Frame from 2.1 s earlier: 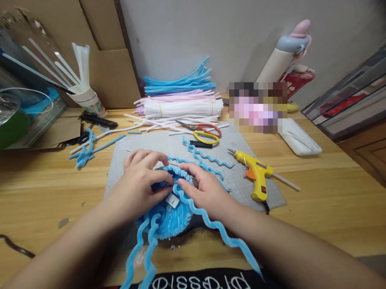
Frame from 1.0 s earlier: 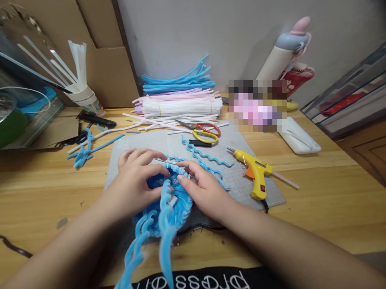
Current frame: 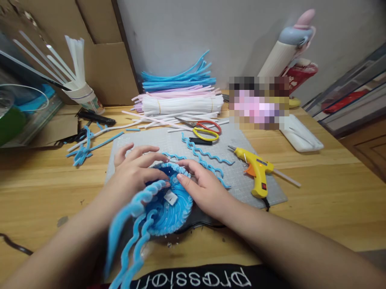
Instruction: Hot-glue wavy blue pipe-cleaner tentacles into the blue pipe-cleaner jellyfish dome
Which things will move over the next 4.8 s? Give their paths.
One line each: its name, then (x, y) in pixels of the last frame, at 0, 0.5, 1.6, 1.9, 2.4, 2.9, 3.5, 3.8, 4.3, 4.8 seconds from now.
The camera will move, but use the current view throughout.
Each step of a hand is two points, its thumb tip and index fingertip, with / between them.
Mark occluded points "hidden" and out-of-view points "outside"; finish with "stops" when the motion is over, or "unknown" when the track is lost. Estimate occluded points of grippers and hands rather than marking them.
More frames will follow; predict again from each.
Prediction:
blue pipe-cleaner jellyfish dome: (167, 199) (168, 198) (168, 198) (168, 198) (167, 198) (168, 198) (167, 198) (168, 199) (166, 199) (169, 189)
wavy blue pipe-cleaner tentacle: (130, 210) (115, 160) (116, 178) (152, 145) (191, 207) (140, 173) (152, 152) (155, 157) (192, 140) (181, 132)
left hand: (168, 181)/(169, 184) (165, 180)/(165, 180) (164, 177)/(164, 181) (165, 175)/(163, 179) (164, 177)/(165, 182) (164, 178)/(165, 181) (166, 178)/(169, 179) (167, 178)/(170, 180) (165, 171)/(163, 173) (158, 164)/(158, 161)
right hand: (178, 175)/(174, 165) (178, 175)/(174, 164) (178, 176)/(174, 165) (178, 176)/(175, 165) (177, 176)/(174, 165) (178, 175)/(174, 164) (177, 176)/(173, 165) (177, 176)/(173, 165) (178, 174)/(175, 165) (186, 161)/(181, 157)

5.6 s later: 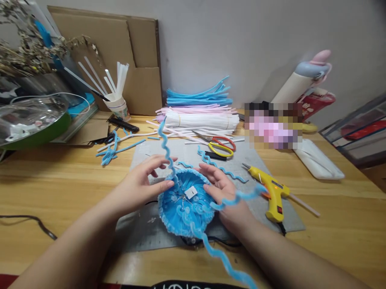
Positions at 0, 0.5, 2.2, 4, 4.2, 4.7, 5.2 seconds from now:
blue pipe-cleaner jellyfish dome: (186, 201) (187, 199) (189, 196) hidden (213, 113) (167, 63) hidden
wavy blue pipe-cleaner tentacle: (165, 148) (153, 163) (144, 163) (176, 217) (150, 229) (118, 188) hidden
left hand: (174, 180)/(176, 162) (171, 184)/(173, 186) (175, 188)/(177, 184) unknown

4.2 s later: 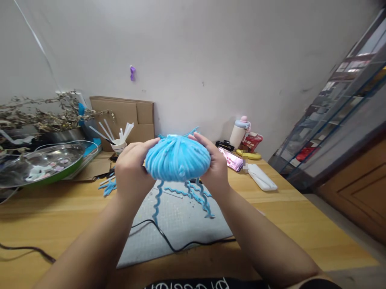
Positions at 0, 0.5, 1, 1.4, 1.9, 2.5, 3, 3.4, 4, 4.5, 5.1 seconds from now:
blue pipe-cleaner jellyfish dome: (178, 158) (164, 146) (178, 138) (184, 132) (184, 139) (187, 146) (180, 183) (168, 203) (168, 211) (166, 212) (172, 211)
wavy blue pipe-cleaner tentacle: (158, 199) (147, 185) (155, 186) (158, 188) (152, 188) (146, 188) (152, 177) (155, 172) (172, 177) (153, 194) (164, 186)
yellow hot glue gun: (232, 199) (232, 199) (232, 199) (232, 199) (232, 199) (232, 199) (232, 199) (232, 199) (234, 200) (241, 191) (201, 186)
left hand: (158, 157)/(162, 141) (148, 143)/(151, 132) (156, 139)/(165, 132) (164, 141)/(166, 122) (162, 150)/(167, 148) (154, 150)/(157, 147) (164, 175)/(167, 168) (164, 186)/(165, 190) (165, 192)/(169, 191) (159, 202)/(172, 190) (164, 201)/(175, 192)
right hand: (194, 156)/(192, 135) (213, 153)/(206, 151) (201, 161)/(181, 117) (216, 129)/(190, 114) (204, 142)/(195, 124) (207, 138)/(191, 131) (196, 170)/(178, 177) (185, 195)/(179, 200) (229, 203)/(244, 214) (237, 199)/(239, 204) (197, 195)/(190, 192)

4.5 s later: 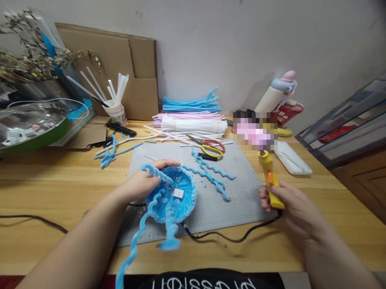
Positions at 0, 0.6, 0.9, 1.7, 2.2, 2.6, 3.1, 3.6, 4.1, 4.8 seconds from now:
blue pipe-cleaner jellyfish dome: (172, 194) (180, 195) (182, 196) stops
wavy blue pipe-cleaner tentacle: (154, 172) (169, 162) (170, 172) (173, 195) (167, 152) (154, 151) (162, 153) (164, 148) (168, 148) (168, 147)
yellow hot glue gun: (270, 175) (221, 167) (225, 170) (230, 167) (232, 164) (228, 185) (211, 183) (208, 182) (202, 179) (203, 177)
left hand: (162, 182)/(179, 167) (169, 181)/(182, 170) (172, 192)/(188, 177) (178, 193)/(187, 178) (182, 179)/(181, 182) (180, 178)/(179, 180) stops
right hand: (264, 185)/(264, 190) (216, 180)/(205, 174) (219, 186)/(207, 177) (225, 180)/(215, 175) (221, 180)/(216, 174) (224, 200)/(214, 194) (208, 194)/(200, 190) (205, 190)/(206, 200) (200, 187)/(207, 202) (201, 183)/(201, 191)

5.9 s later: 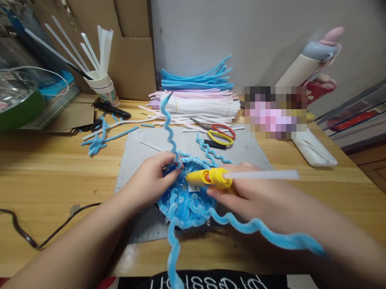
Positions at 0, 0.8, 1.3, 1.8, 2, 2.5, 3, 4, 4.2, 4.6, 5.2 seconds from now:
blue pipe-cleaner jellyfish dome: (187, 193) (187, 192) (185, 190) (185, 177) (192, 165) (229, 151) hidden hidden hidden hidden hidden
wavy blue pipe-cleaner tentacle: (169, 132) (167, 134) (164, 132) (70, 112) hidden (161, 235) hidden hidden hidden hidden hidden
yellow hot glue gun: (211, 179) (293, 171) (303, 184) stops
left hand: (181, 169)/(182, 169) (182, 171)/(183, 169) (181, 168)/(180, 168) (161, 151)/(164, 147) (156, 143)/(159, 140) (203, 144)/(201, 123) unknown
right hand: (209, 188)/(223, 205) (288, 180)/(283, 174) (217, 206)/(212, 178) (217, 190)/(198, 159) (250, 188)/(208, 142) (285, 188)/(240, 132) unknown

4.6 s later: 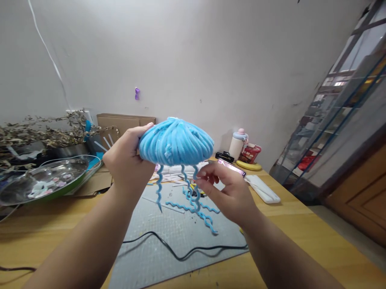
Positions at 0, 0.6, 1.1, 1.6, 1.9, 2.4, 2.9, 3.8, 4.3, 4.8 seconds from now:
blue pipe-cleaner jellyfish dome: (176, 142) (174, 142) (184, 160) (188, 156) (189, 157) (191, 165) (199, 169) (191, 182) (187, 193) (175, 223)
wavy blue pipe-cleaner tentacle: (159, 185) (156, 183) (167, 197) (166, 199) (170, 203) (172, 213) (179, 224) (180, 238) (187, 247) (149, 201)
left hand: (156, 142)/(154, 126) (157, 141)/(157, 127) (168, 152)/(168, 143) (168, 157)/(175, 152) (174, 156)/(177, 156) (176, 170)/(181, 157) (161, 177)/(162, 186) (164, 198)/(157, 199) (154, 187)/(162, 190) (163, 204)/(163, 206)
right hand: (198, 181)/(199, 177) (201, 203)/(197, 206) (221, 186)/(209, 131) (220, 162)/(199, 143) (217, 151)/(195, 145) (216, 156)/(193, 159) (222, 163)/(200, 164) (212, 172)/(194, 176) (209, 183)/(188, 187) (195, 213)/(180, 221)

